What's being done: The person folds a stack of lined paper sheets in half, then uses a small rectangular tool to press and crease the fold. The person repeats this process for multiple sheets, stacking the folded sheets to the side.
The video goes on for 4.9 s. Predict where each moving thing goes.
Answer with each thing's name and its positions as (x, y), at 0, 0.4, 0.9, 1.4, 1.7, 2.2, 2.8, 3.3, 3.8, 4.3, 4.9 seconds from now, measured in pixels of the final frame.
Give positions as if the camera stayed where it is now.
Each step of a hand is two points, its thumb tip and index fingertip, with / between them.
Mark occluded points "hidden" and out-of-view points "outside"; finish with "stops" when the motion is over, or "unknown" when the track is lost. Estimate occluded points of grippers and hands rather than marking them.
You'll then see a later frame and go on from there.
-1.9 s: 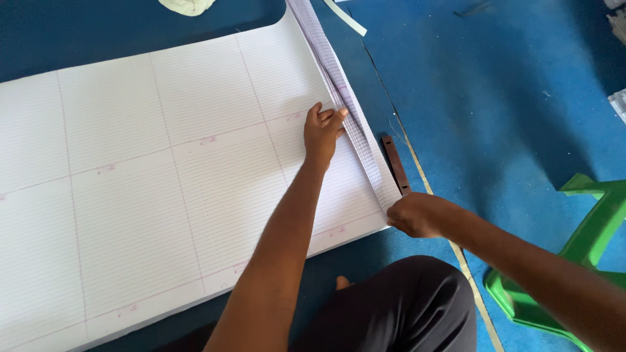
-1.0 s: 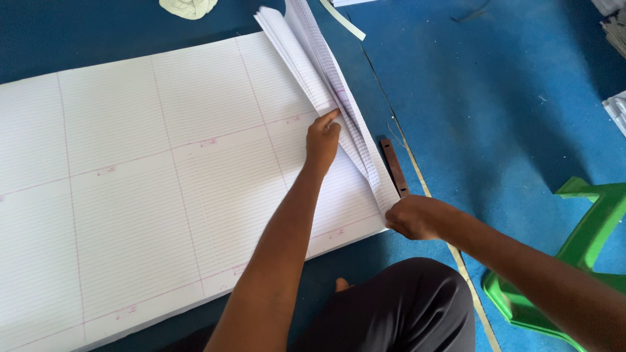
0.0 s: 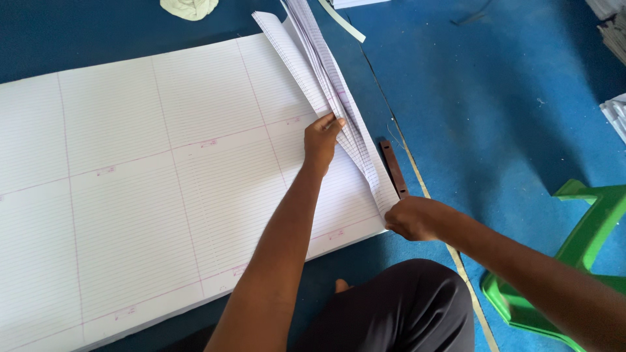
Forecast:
left hand: (344, 119)/(343, 114) (338, 127)/(311, 99) (337, 126)/(339, 112) (344, 116)/(341, 114) (341, 120)/(342, 128) (339, 119)/(340, 129) (336, 117)/(337, 124) (327, 111)/(311, 108) (369, 212)/(382, 223) (288, 241)/(303, 236) (128, 290)/(145, 276)
right hand: (388, 231)/(399, 228) (389, 231)/(399, 228) (388, 230)/(398, 228) (387, 230)/(399, 227) (389, 229)/(400, 227) (388, 226)/(417, 219) (340, 168)/(363, 149) (377, 160)/(376, 155) (381, 160)/(377, 156) (383, 154)/(384, 147) (381, 156)/(383, 144)

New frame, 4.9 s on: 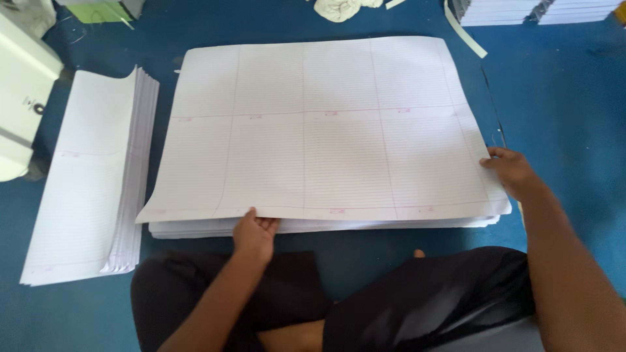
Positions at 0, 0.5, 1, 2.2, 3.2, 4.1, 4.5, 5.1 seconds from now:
bunch of white lined paper sheets: (311, 122) (311, 124) (311, 123) (340, 127) (338, 125) (328, 132) stops
left hand: (251, 209)/(261, 205) (147, 203)/(158, 198) (158, 183)/(152, 193) (190, 174)/(190, 176) (220, 172)/(218, 180) (245, 159)/(242, 162) (280, 141)/(273, 152) (278, 144)/(270, 143)
right hand: (480, 161)/(484, 153) (480, 161)/(482, 155) (484, 145)/(484, 158) (529, 144)/(536, 147) (434, 111)/(441, 115) (314, 160)/(323, 164) (286, 167)/(294, 169) (278, 163)/(289, 167)

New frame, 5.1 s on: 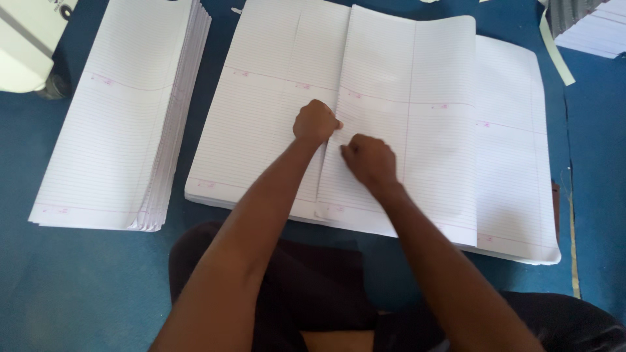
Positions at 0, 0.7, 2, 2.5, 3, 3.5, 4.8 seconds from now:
bunch of white lined paper sheets: (399, 122) (371, 120) (358, 119) (358, 120) (358, 121) (359, 123) (365, 117)
left hand: (341, 126)/(331, 122) (304, 119)/(292, 115) (288, 116)/(276, 113) (286, 115)/(274, 113) (285, 115)/(273, 112) (279, 112)/(268, 109) (322, 142)/(309, 105)
right hand: (343, 149)/(353, 155) (435, 137)/(462, 119) (419, 144)/(444, 121) (437, 127)/(449, 112) (433, 133)/(447, 113) (423, 139)/(439, 115) (474, 137)/(481, 125)

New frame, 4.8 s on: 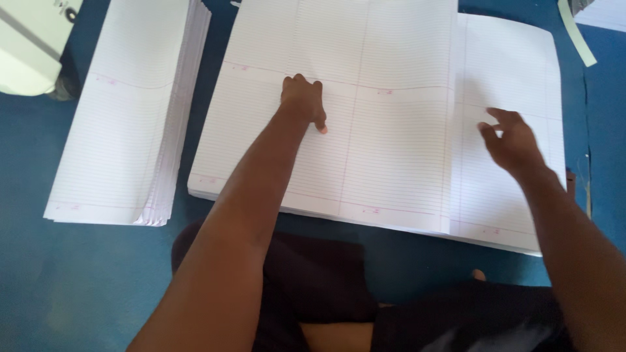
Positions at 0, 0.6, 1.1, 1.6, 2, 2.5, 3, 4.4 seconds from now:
brown rectangular creasing tool: (571, 190) (571, 190) (578, 206) (582, 137) (460, 123) (456, 169) (464, 132) (459, 21)
right hand: (480, 125)/(489, 112) (574, 188)/(579, 191) (557, 207)/(571, 209) (567, 151)/(572, 135) (456, 135)/(445, 120) (460, 185)/(434, 174) (464, 152)/(445, 139) (458, 43)/(446, 29)

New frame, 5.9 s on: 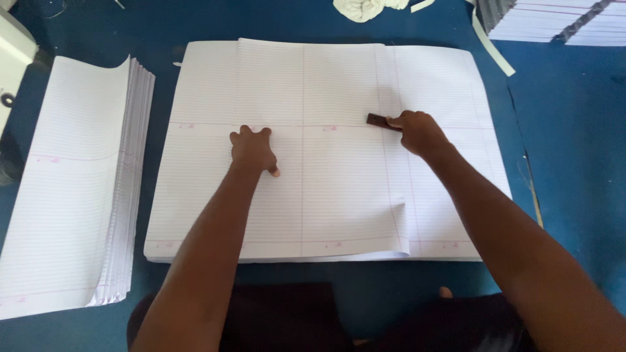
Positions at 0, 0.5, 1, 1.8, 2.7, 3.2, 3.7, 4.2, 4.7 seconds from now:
bunch of white lined paper sheets: (316, 142) (315, 142) (316, 142) (317, 143) (316, 143) (318, 143) (331, 144) (315, 147) (306, 146)
brown rectangular creasing tool: (393, 125) (397, 170) (403, 224) (406, 261) (460, 168) (449, 171) stops
left hand: (277, 177)/(265, 139) (278, 175)/(263, 153) (279, 174)/(263, 156) (279, 174)/(261, 154) (234, 160)/(226, 160) (234, 154)/(231, 151) (250, 152)/(247, 147) stops
right hand: (408, 131)/(388, 118) (414, 173)/(390, 160) (421, 227)/(393, 213) (428, 262)/(398, 247) (461, 177)/(462, 159) (427, 155)/(437, 144) (406, 152)/(415, 142) (350, 137)/(367, 142) (343, 156)/(354, 125)

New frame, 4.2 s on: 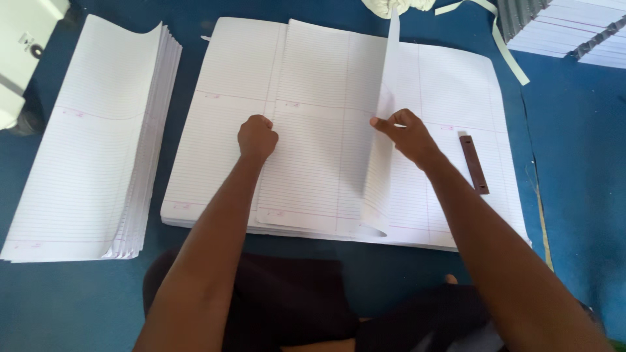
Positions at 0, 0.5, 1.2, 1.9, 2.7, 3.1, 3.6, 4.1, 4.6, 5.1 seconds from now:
bunch of white lined paper sheets: (337, 129) (328, 128) (315, 126) (309, 125) stops
left hand: (271, 131)/(270, 124) (270, 130)/(270, 126) (270, 127)/(269, 126) (277, 136)/(270, 130) (274, 134)/(270, 127) (274, 133)/(270, 127) (269, 129)/(268, 129) (269, 130)/(267, 119) (281, 129)/(281, 127) (292, 154)/(286, 133)
right hand: (374, 121)/(388, 129) (364, 140)/(377, 112) (326, 136)/(349, 106) (310, 140)/(332, 109) (305, 140)/(329, 110) unknown

